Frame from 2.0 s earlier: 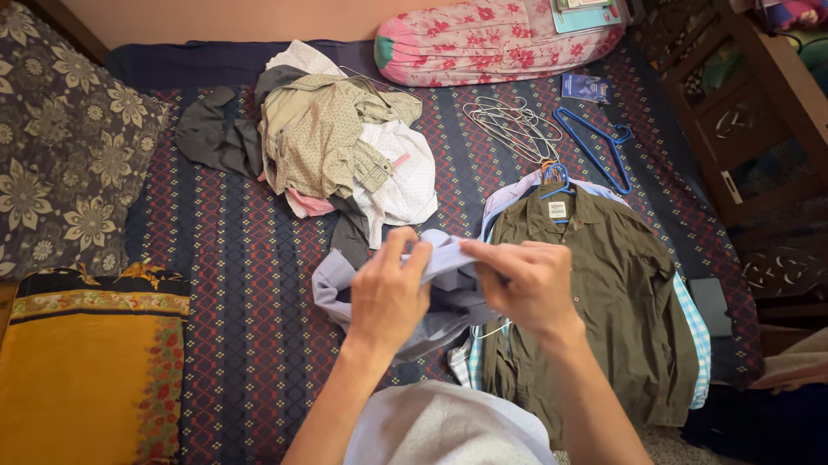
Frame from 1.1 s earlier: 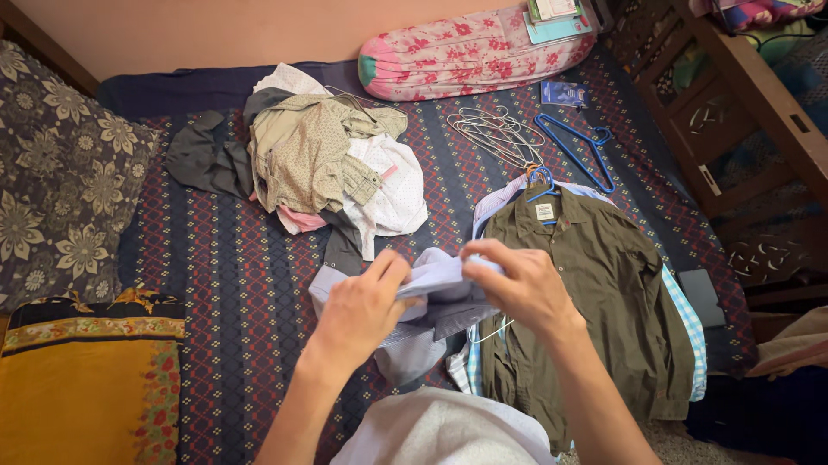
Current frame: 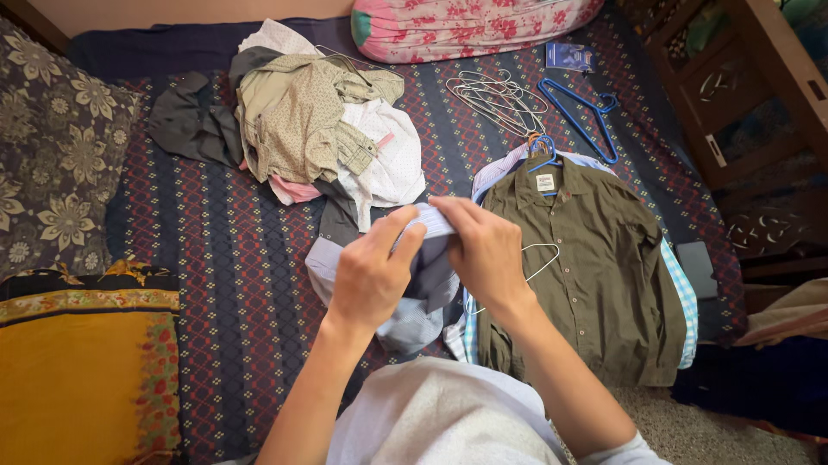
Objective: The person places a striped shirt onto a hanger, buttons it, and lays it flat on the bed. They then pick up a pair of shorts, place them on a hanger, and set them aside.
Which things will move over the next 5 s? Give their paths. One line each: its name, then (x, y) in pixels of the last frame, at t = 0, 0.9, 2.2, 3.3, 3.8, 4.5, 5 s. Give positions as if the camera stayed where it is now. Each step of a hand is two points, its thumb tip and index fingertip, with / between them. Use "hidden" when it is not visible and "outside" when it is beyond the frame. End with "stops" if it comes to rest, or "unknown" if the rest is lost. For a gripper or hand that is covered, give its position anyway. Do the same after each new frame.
light blue striped shirt: (420, 278) (408, 233) (424, 252) (418, 265) (418, 268) (414, 262) (420, 259)
left hand: (412, 244)/(419, 226) (332, 205)/(347, 186) (391, 221)/(400, 203) (401, 233)/(408, 216) (386, 244)/(407, 220) (387, 240)/(392, 222) (390, 249)/(397, 217)
right hand: (459, 234)/(433, 201) (508, 160)/(499, 131) (468, 211)/(473, 189) (454, 230)/(452, 201) (481, 232)/(460, 196) (498, 339)/(500, 330) (469, 327)/(469, 310)

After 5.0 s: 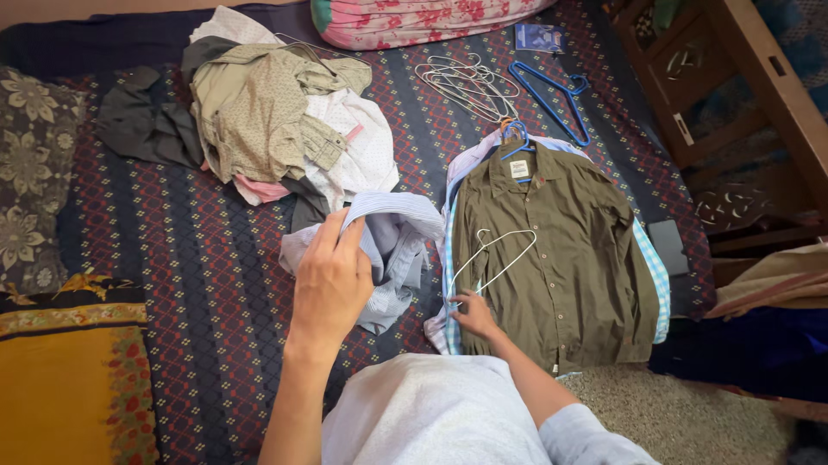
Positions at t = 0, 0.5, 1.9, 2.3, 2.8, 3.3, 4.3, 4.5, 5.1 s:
light blue striped shirt: (388, 256) (378, 254) (369, 284) (380, 278) (383, 264) (404, 264) (406, 253) (391, 261) (357, 239)
white wire hanger: (493, 260) (483, 267) (389, 270) (401, 264) (412, 244) (386, 273) (379, 285) (374, 295) (363, 257)
left hand: (357, 247)/(362, 213) (348, 245)/(355, 205) (385, 263)/(362, 215) (375, 253)/(358, 209) (366, 250)/(354, 204) (382, 270)/(380, 255) (344, 299)/(343, 298) (355, 310)/(351, 306) (361, 268)/(360, 263)
right hand: (449, 314)/(448, 297) (493, 271)/(494, 270) (552, 205)/(537, 217) (552, 203)/(533, 218) (456, 275)/(456, 220) (471, 230)/(468, 229) (511, 212)/(503, 189) (500, 223)/(490, 197) (405, 251)/(383, 225)

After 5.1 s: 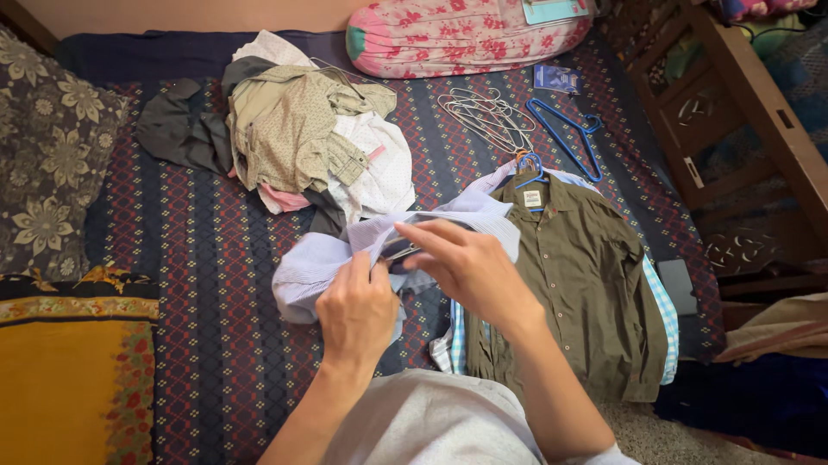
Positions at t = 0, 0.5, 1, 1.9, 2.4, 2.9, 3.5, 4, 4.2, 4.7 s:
light blue striped shirt: (382, 245) (364, 272) (395, 264) (391, 255) (377, 235) (365, 216) (350, 193) (356, 193) (357, 199) (344, 214)
white wire hanger: (399, 256) (430, 218) (475, 203) (464, 169) (428, 145) (382, 119) (324, 86) (272, 72) (285, 80) (292, 128)
left hand: (381, 274)/(381, 269) (416, 301)/(422, 268) (308, 248)/(311, 218) (320, 244)/(311, 221) (340, 222)/(304, 173) unknown
right hand: (428, 259)/(410, 233) (448, 216)/(438, 202) (495, 199)/(479, 181) (472, 167)/(467, 145) (432, 127)/(423, 117) unknown

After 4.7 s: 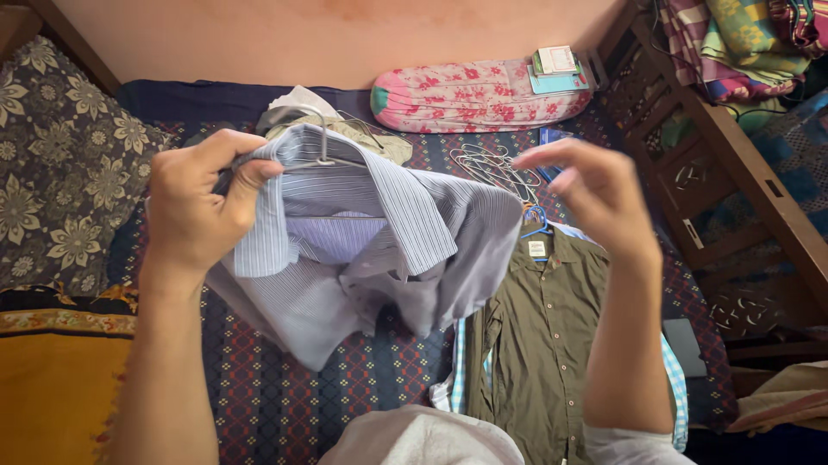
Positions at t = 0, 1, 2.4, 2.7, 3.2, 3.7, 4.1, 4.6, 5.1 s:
light blue striped shirt: (362, 245) (381, 254) (395, 243) (385, 240) (394, 247) (401, 190) (412, 157) (433, 168) (452, 182)
white wire hanger: (326, 171) (347, 194) (446, 176) (470, 148) (440, 167) (425, 69) (462, 44) hidden hidden
left hand: (280, 157)/(263, 149) (319, 198)/(307, 172) (350, 232)/(315, 188) (247, 222)/(248, 234) (355, 212)/(357, 173) (306, 113)/(306, 116) (245, 45)/(244, 48) (197, 14)/(202, 28) (205, 58)/(211, 68)
right hand: (553, 173)/(538, 158) (541, 186)/(546, 184) (431, 124)/(436, 113) (466, 101)/(464, 85) (415, 133)/(414, 115) (441, 284)/(438, 294) (411, 281)/(407, 283) (433, 250)/(437, 237) (442, 268)/(441, 260)

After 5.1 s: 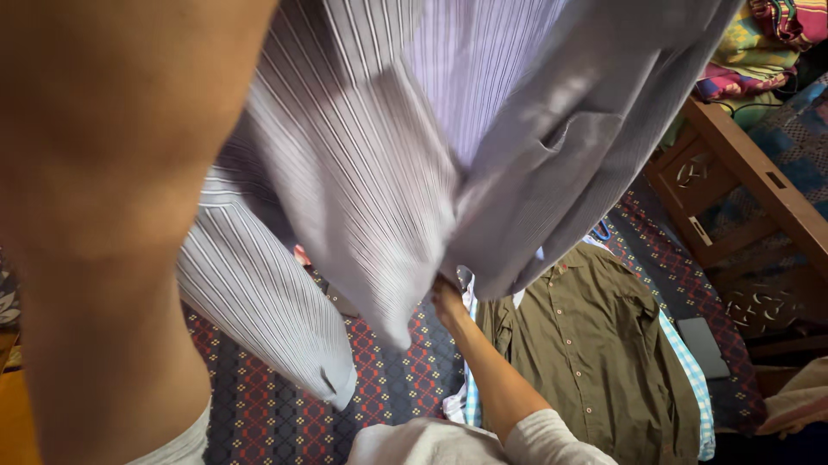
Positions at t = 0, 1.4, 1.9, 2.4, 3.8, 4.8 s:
light blue striped shirt: (433, 181) (393, 180) (368, 178) (408, 201) (407, 234) (404, 244)
white wire hanger: hidden hidden (406, 85) (467, 66) (428, 153) (414, 171)
right hand: (434, 271)/(432, 264) (424, 297)/(426, 299) (493, 221)/(497, 230) (424, 221)/(432, 221) (394, 269)/(400, 252) (388, 282)/(388, 272)

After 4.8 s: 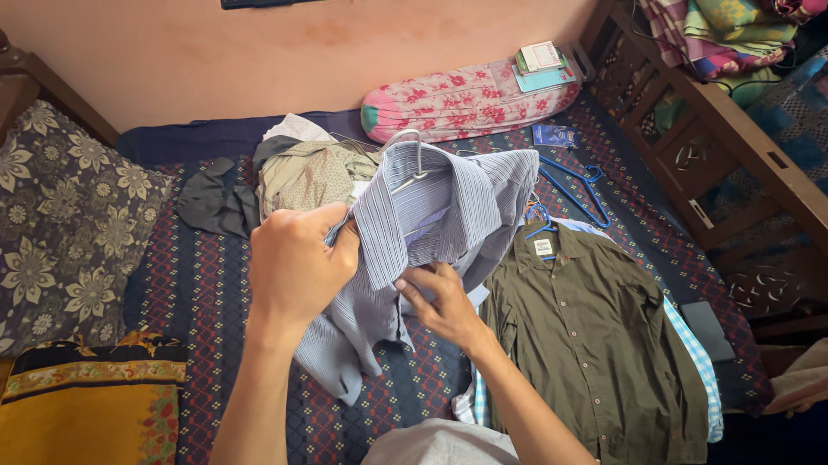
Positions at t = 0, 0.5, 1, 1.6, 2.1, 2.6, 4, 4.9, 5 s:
left hand: (357, 218)/(345, 231) (365, 223)/(350, 240) (370, 227)/(358, 241) (360, 223)/(349, 236) (350, 222)/(341, 232) (345, 221)/(340, 224) (363, 231)/(350, 249) stops
right hand: (399, 288)/(400, 278) (389, 296)/(388, 279) (387, 294)/(385, 280) (422, 273)/(451, 264) (419, 285)/(428, 276) (440, 266)/(440, 261) (413, 281)/(419, 264) (424, 276)/(467, 263) (426, 276)/(468, 260)

